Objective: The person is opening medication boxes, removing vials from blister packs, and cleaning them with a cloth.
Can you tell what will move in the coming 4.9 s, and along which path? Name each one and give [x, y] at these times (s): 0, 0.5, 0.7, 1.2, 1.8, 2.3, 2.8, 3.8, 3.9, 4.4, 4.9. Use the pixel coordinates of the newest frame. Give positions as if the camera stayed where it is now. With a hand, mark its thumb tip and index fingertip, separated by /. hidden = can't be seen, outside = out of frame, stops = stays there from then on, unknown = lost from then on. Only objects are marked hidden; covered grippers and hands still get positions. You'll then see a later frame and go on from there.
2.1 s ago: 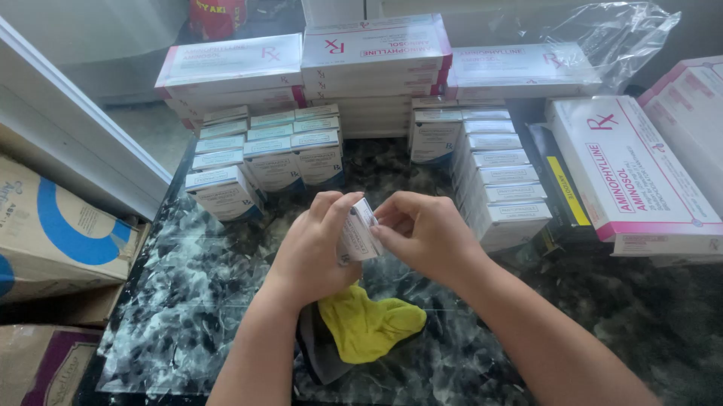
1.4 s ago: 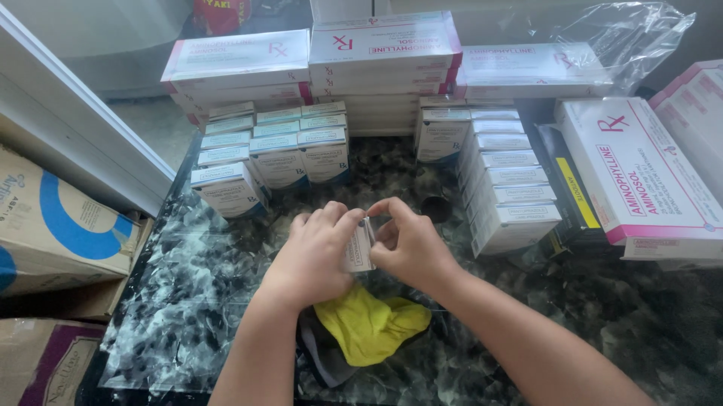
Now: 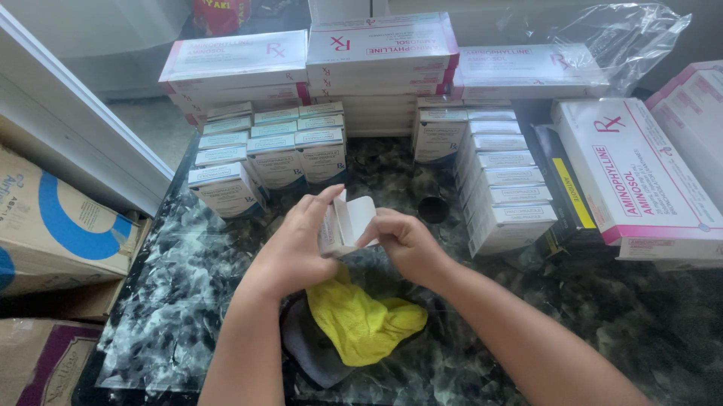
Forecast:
small white and blue medicine box: [338, 228] [328, 225] [326, 224] [352, 238] [312, 239] [292, 232] [314, 252] [311, 251] [318, 248] [322, 231] [331, 230]
folded white paper leaflet: hidden hidden hidden hidden hidden hidden hidden [332, 245] [338, 241] [359, 209] [355, 213]
left hand: [332, 263]/[339, 184] [337, 262]/[332, 187] [342, 258]/[331, 188] [357, 263]/[356, 194] [320, 270]/[319, 198] [305, 266]/[301, 189] [315, 286]/[332, 210] [317, 284]/[327, 208] [322, 273]/[330, 201] [342, 257]/[313, 182] [343, 254]/[334, 188]
right hand: [378, 239]/[362, 246] [354, 263]/[345, 254] [356, 258]/[344, 254] [360, 239]/[354, 241] [381, 218]/[376, 229] [382, 217]/[386, 227] [340, 286]/[330, 266] [338, 284]/[346, 258] [345, 258]/[352, 250] [384, 205]/[390, 213] [368, 218]/[375, 222]

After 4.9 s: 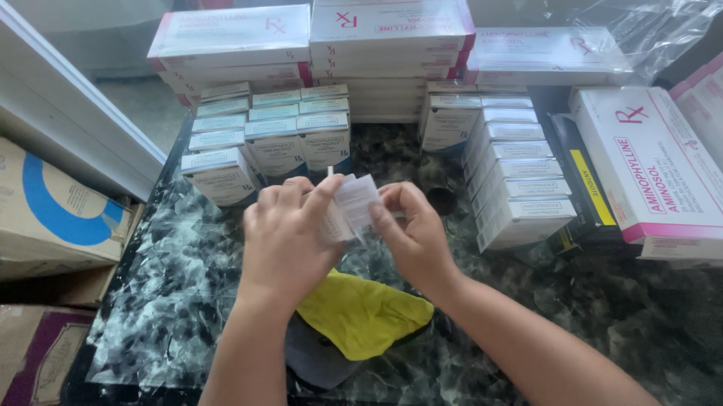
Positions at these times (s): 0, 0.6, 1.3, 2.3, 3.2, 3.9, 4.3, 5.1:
small white and blue medicine box: [333, 221] [342, 223] [311, 209] [243, 251] [255, 258] stops
clear plastic blister tray: hidden hidden [366, 223] [366, 223] [366, 223] [374, 209] [376, 208] [381, 206]
folded white paper leaflet: [359, 203] [357, 206] [375, 180] [365, 202] [290, 223] [280, 235] stops
small clear glass ampoule: hidden hidden [349, 215] [349, 215] [349, 215] hidden hidden [373, 212]
left hand: [346, 246]/[337, 176] [339, 237]/[343, 188] [308, 239]/[297, 170] [339, 243]/[327, 199] [282, 249]/[270, 216] [364, 239]/[361, 225] [374, 250]/[373, 212] [364, 237]/[362, 208]
right hand: [373, 209]/[379, 212] [363, 225]/[370, 199] [397, 186]/[403, 190] [396, 203]/[394, 198] [366, 314]/[347, 278] [398, 211]/[398, 197] [387, 207]/[384, 184] [409, 190]/[408, 169]

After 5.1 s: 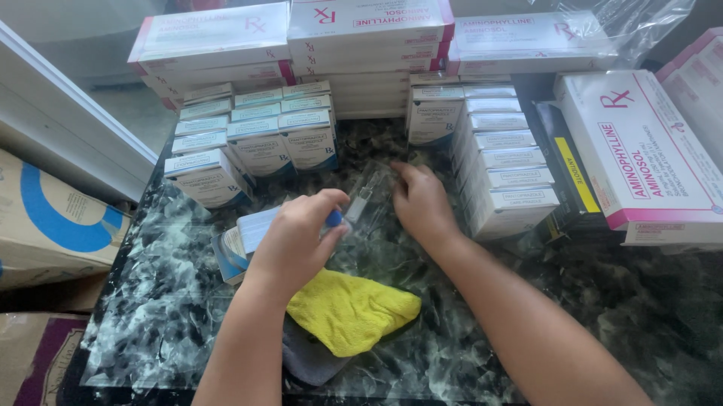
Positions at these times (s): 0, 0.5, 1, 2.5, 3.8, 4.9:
clear plastic blister tray: [365, 200] [377, 210] [386, 236] [390, 227] [381, 230] hidden
blue-capped glass vial: [333, 221] hidden hidden hidden [319, 248] [319, 248]
small clear glass ampoule: [358, 205] [371, 220] hidden hidden [359, 204] [334, 303]
left hand: [347, 230]/[344, 202] [342, 234]/[344, 214] [363, 239]/[366, 223] [386, 242]/[366, 201] [328, 169]/[318, 155] [358, 183]/[347, 150]
right hand: [395, 183]/[394, 162] [399, 187]/[387, 172] [386, 206]/[382, 196] [389, 204]/[386, 198] [393, 198]/[394, 192] [409, 176]/[410, 173]

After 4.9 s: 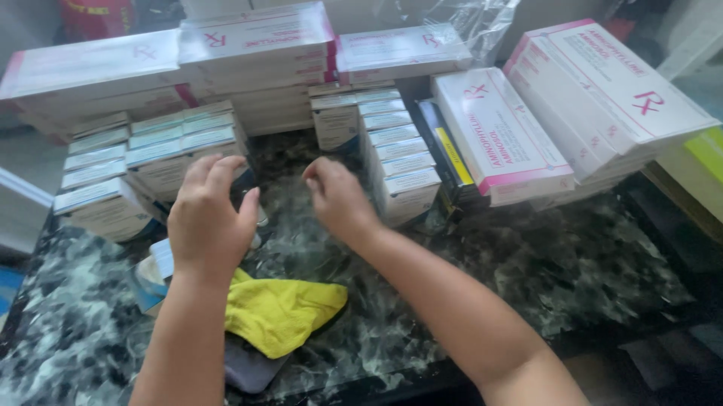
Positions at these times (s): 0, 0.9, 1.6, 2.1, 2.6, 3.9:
yellow and grey cloth: [278, 320] [278, 320] [306, 250] [319, 269] [325, 278] [290, 274]
left hand: [256, 190]/[239, 161] [192, 195]/[234, 170] [248, 236]/[282, 212] [265, 235]/[307, 223] [267, 238]/[299, 218] [235, 244]/[267, 210]
right hand: [311, 180]/[311, 176] [297, 214]/[301, 194] [307, 238]/[324, 221] [299, 314]/[292, 301] [332, 269]/[333, 245] [304, 313]/[296, 300]

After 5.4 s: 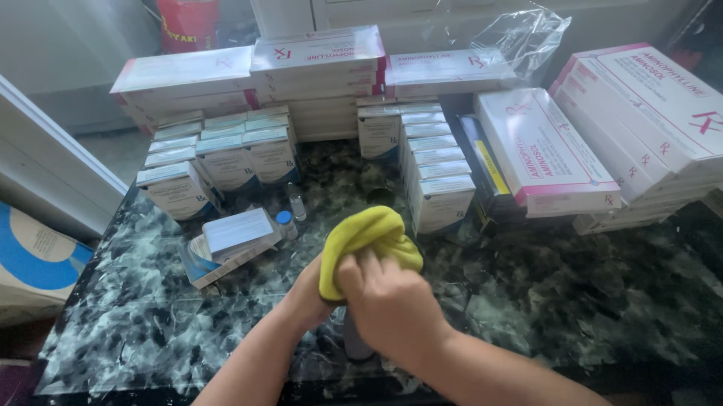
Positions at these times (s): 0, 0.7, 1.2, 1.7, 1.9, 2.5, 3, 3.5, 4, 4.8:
clear plastic blister tray: hidden hidden [316, 240] [337, 237] stops
blue-capped glass vial: [287, 224] [287, 224] [287, 224] [287, 224] [287, 224] [277, 225] [333, 268] [346, 302] [356, 323] [334, 266]
yellow and grey cloth: [366, 250] [350, 250] [418, 301] [432, 292] [429, 295] [420, 296] [455, 288] [415, 280] [389, 297] [408, 278]
left hand: [340, 239]/[367, 238] [310, 221]/[341, 196] [276, 213]/[302, 208] [339, 246]/[326, 229] [350, 251]/[329, 225] [297, 231]/[278, 214] [343, 258]/[358, 242] [356, 306]/[379, 286] [377, 299]/[387, 293] [346, 265]/[364, 239]
right hand: [353, 291]/[351, 251] [353, 315]/[339, 293] [409, 281]/[426, 256] [471, 275]/[461, 263] [463, 279]/[451, 265] [449, 284]/[437, 263] [475, 275]/[459, 268] [420, 291]/[405, 249] [394, 306]/[398, 274] [402, 281]/[415, 260]

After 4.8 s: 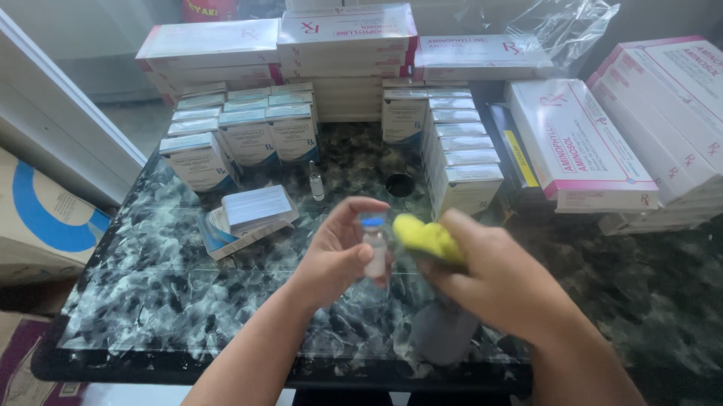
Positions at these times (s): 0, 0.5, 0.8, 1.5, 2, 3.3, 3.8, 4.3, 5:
clear plastic blister tray: [367, 222] [367, 222] [367, 222] [367, 222] [367, 222] [367, 222] [370, 240] [379, 236] [370, 235]
blue-capped glass vial: [374, 247] [376, 228] [370, 229] [389, 275] [389, 265] [392, 221] [404, 219] [379, 248] [379, 249]
yellow and grey cloth: [435, 265] [401, 299] [407, 295] [414, 246] [423, 241] [464, 327] stops
left hand: [368, 248]/[387, 223] [375, 237]/[378, 217] [364, 238]/[369, 216] [383, 248]/[387, 214] [376, 243]/[377, 226] [352, 213]/[361, 189] [361, 263]/[359, 203] [387, 279]/[364, 216] [367, 257]/[363, 249]
right hand: [425, 269]/[439, 248] [397, 229]/[390, 252] [400, 241]/[383, 242] [397, 262]/[403, 233] [407, 245]/[419, 213] [406, 240]/[402, 214] [418, 224]/[413, 202] [392, 250]/[385, 233] [394, 248]/[389, 236]

